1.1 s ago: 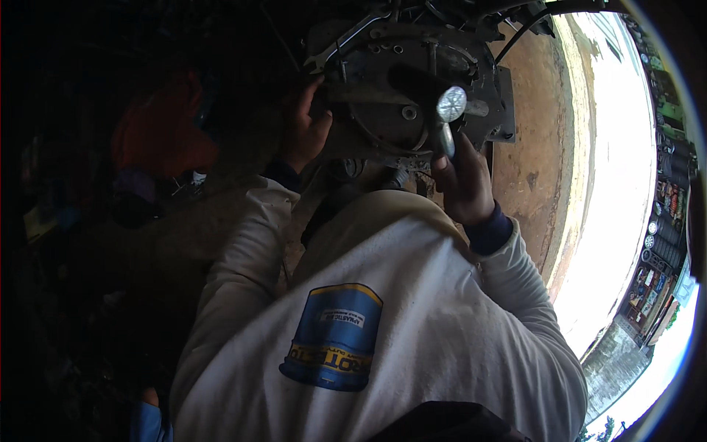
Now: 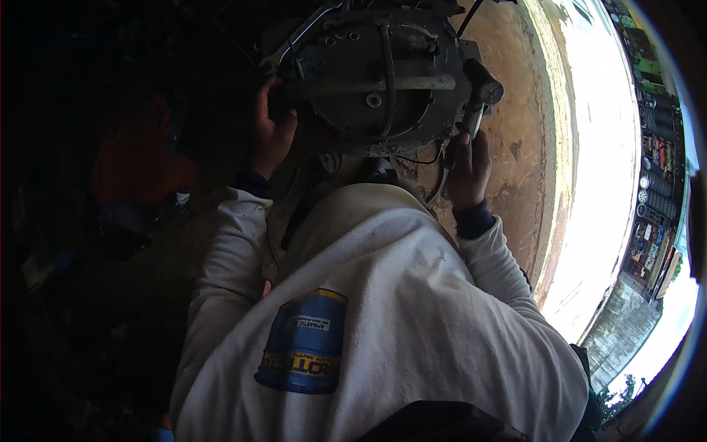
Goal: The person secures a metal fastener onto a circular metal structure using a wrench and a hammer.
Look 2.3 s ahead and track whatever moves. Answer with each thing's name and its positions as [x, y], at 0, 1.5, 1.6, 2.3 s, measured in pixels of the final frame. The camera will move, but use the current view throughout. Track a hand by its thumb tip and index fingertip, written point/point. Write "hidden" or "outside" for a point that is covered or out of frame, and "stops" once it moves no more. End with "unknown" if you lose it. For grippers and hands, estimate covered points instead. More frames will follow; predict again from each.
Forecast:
metal-handled hammer: [478, 99] [458, 83] stops
left hand: [293, 109]/[276, 75] [374, 80]/[370, 74] [375, 81]/[372, 74] [380, 78]/[378, 69]
right hand: [451, 134]/[452, 139] [375, 81]/[377, 65] [375, 82]/[377, 65] [384, 77]/[394, 55]

